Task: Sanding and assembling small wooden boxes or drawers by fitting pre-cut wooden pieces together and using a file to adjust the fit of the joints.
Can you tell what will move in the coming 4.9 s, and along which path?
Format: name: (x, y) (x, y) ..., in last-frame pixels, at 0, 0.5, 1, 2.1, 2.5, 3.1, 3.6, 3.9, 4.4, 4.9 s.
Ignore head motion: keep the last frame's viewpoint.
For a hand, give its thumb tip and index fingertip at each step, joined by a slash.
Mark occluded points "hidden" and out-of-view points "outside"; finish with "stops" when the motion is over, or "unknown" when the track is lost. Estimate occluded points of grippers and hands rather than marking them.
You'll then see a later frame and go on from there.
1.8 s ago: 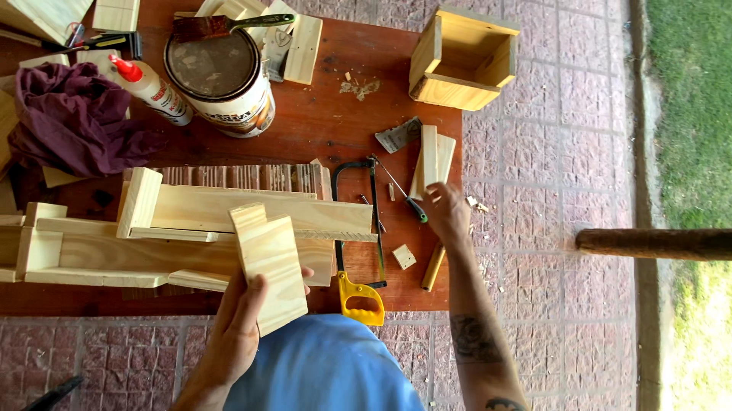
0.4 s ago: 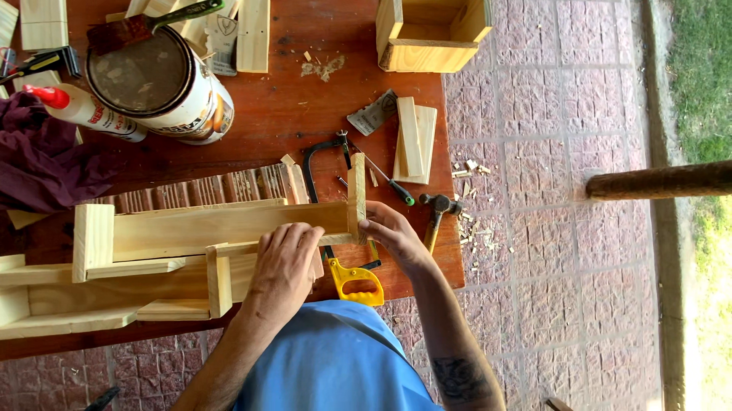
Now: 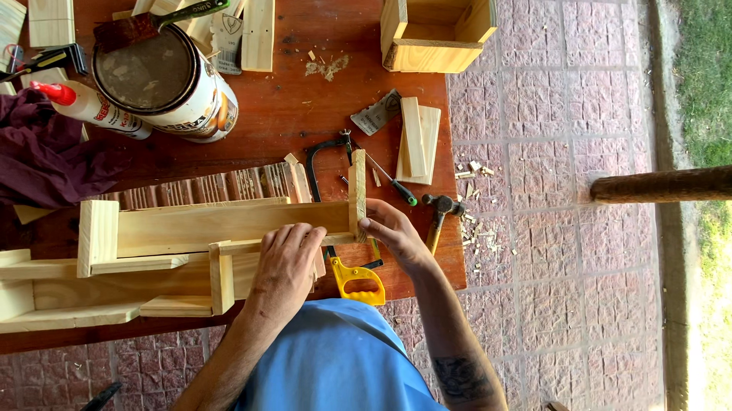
notched pine board: (358, 194) (355, 177) (345, 184) stops
left hand: (309, 257)/(322, 237) (306, 264)/(323, 236) (307, 271)/(323, 235) (336, 245)/(330, 235) (338, 244)/(332, 234) (336, 244)/(335, 229) (336, 245)/(334, 229) (337, 244)/(333, 230) (337, 247)/(330, 224) (341, 266)/(331, 246)
right hand: (358, 222)/(353, 204) (350, 202)/(349, 184) (340, 208)/(345, 192) (341, 209)/(344, 195) (343, 209)/(348, 193) (341, 210)/(341, 196) (338, 210)/(343, 195) (341, 211)/(345, 196) (344, 210)/(344, 197) (338, 212)/(346, 197)

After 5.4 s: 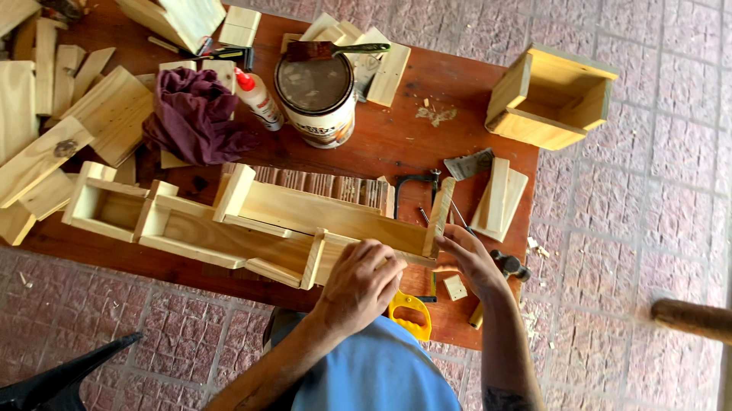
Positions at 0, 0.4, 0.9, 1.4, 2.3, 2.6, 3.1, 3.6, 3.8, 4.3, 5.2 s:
notched pine board: (438, 217) (439, 218) (488, 197) (183, 260) (22, 197) outside outside (101, 241) (123, 249) (139, 242) (146, 251)
rectangular pine block: (233, 192) (233, 192) (233, 192) (233, 192) (237, 182) (239, 138) (285, 266) hidden hidden hidden (277, 327)
left hand: (399, 271)/(400, 270) (211, 188)/(221, 181) (283, 278)/(290, 276) (196, 267)/(227, 251) (10, 189)/(66, 171) outside/(34, 169) outside (95, 232)/(101, 227) (119, 230)/(124, 221) (150, 233)/(139, 222) (146, 248)/(138, 230)
right hand: (431, 237)/(427, 230) (435, 238)/(430, 229) (481, 225)/(477, 207) (184, 312)/(188, 246) (252, 166)/(256, 163) (258, 113)/(259, 104) (311, 218)/(293, 239) (286, 281)/(300, 264) (296, 280)/(303, 272) (278, 277)/(292, 265) (269, 318)/(282, 300)

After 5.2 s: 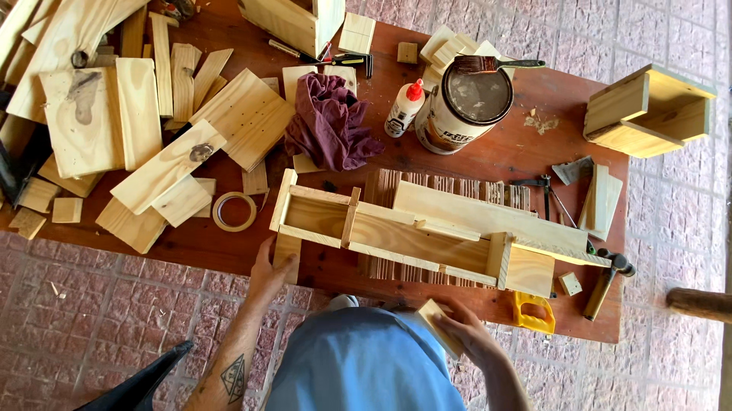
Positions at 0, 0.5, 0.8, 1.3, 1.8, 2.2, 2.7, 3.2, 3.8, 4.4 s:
rectangular pine block: (439, 328) (435, 346) (409, 362) (347, 344) (231, 260) (204, 216) (213, 208) (221, 201) (228, 192) (225, 195)
small pine divider block: (495, 257) (495, 257) (495, 257) (495, 257) (495, 257) (495, 257) hidden hidden (460, 214) (448, 224)
thin pine slat: (447, 229) (447, 229) (447, 229) (447, 229) (447, 229) (447, 229) (447, 229) (437, 224) (388, 210) (388, 210)
left hand: (295, 254)/(272, 236) (294, 269)/(288, 257) (385, 349)/(392, 348) (365, 336)/(365, 317) (238, 252)/(254, 226) (212, 211)/(231, 181) (224, 204)/(244, 177) (231, 197)/(246, 172) (241, 188)/(253, 165) (238, 191)/(251, 167)
right hand: (435, 320)/(428, 302) (441, 354)/(434, 331) (420, 377)/(417, 352) (364, 366)/(359, 356) (317, 287)/(309, 278) (406, 255)/(402, 247) (450, 242)/(451, 217) (459, 238)/(454, 223) (455, 228)/(474, 202) (441, 236)/(463, 206)

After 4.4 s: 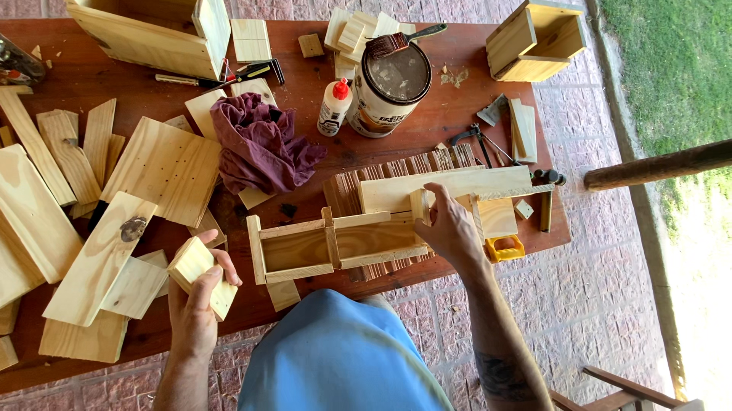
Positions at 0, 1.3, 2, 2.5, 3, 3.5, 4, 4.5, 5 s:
rectangular pine block: (202, 277) (205, 283) (356, 178) (368, 182) (364, 185) (364, 185) (365, 183) (364, 185) (389, 178)
small pine divider block: (420, 210) (418, 214) (417, 222) (416, 228) stops
left hand: (217, 269)/(217, 238) (206, 276)/(214, 229) (383, 181)/(362, 155) (352, 209)/(353, 205) (354, 231)/(349, 224) (352, 228)/(347, 223) (356, 233)/(346, 222) (346, 233)/(346, 220) (341, 232)/(349, 221)
right hand: (419, 224)/(426, 189) (413, 220)/(429, 186) (368, 207)/(365, 165) (367, 187)/(367, 153) (364, 193)/(362, 159) (363, 193)/(363, 155) (361, 193)/(363, 153) (363, 193)/(365, 154) (389, 185)/(390, 148)

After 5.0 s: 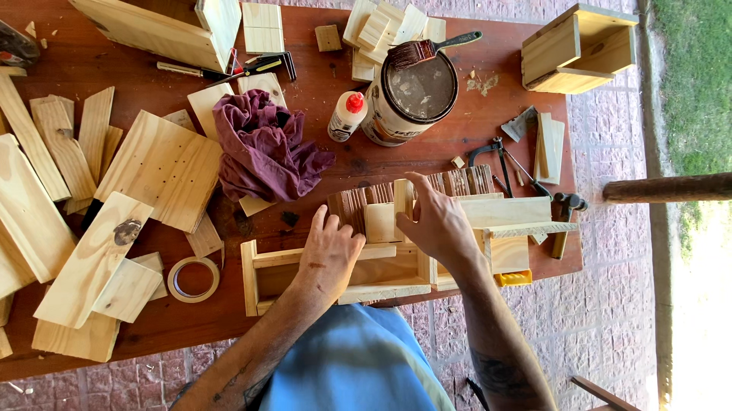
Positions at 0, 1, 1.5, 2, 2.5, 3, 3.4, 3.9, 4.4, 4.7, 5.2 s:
rectangular pine block: (403, 208) (374, 216) (374, 216) (374, 212) (374, 214) (376, 213) stops
left hand: (346, 259)/(356, 247) (356, 265)/(354, 252) (364, 268)/(355, 249) (373, 261)/(366, 244) (363, 263)/(358, 248) (383, 268)/(364, 242) (253, 220)/(257, 221) (220, 228)/(237, 223) (238, 225)/(256, 217) (226, 224)/(245, 217) (237, 227)/(255, 222)
right hand: (402, 218)/(407, 176) (373, 225)/(377, 180) (369, 228)/(375, 180) (369, 227)/(374, 183) (369, 230)/(377, 183) (368, 223)/(381, 178) (401, 225)/(402, 189) (434, 245)/(424, 256) (391, 263)/(381, 233) (392, 264)/(379, 228) (403, 263)/(398, 219)

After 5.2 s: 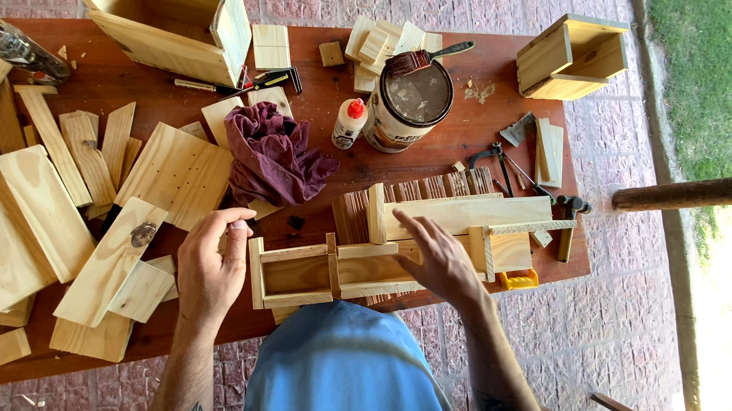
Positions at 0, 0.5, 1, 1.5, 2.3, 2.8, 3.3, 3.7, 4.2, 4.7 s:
small pine divider block: hidden (435, 241) (435, 241) (435, 241) (431, 244) (427, 245) (426, 245) (425, 246) (424, 245) (422, 255)
left hand: (239, 218)/(255, 214) (284, 230)/(297, 226) (298, 230)/(306, 229) (358, 256)/(358, 249) (357, 257)/(354, 246) (374, 255)/(368, 256) (391, 286)/(394, 281) (386, 285)/(394, 280) (391, 286)/(395, 278) (389, 286)/(389, 282)
right hand: (400, 257)/(394, 213) (395, 256)/(380, 217) (395, 258)/(383, 216) (411, 200)/(401, 183) (419, 238)/(419, 220) (417, 240)/(419, 224) (417, 240)/(422, 222) (418, 240)/(420, 223) (413, 245)/(421, 224) (494, 295)/(493, 256)

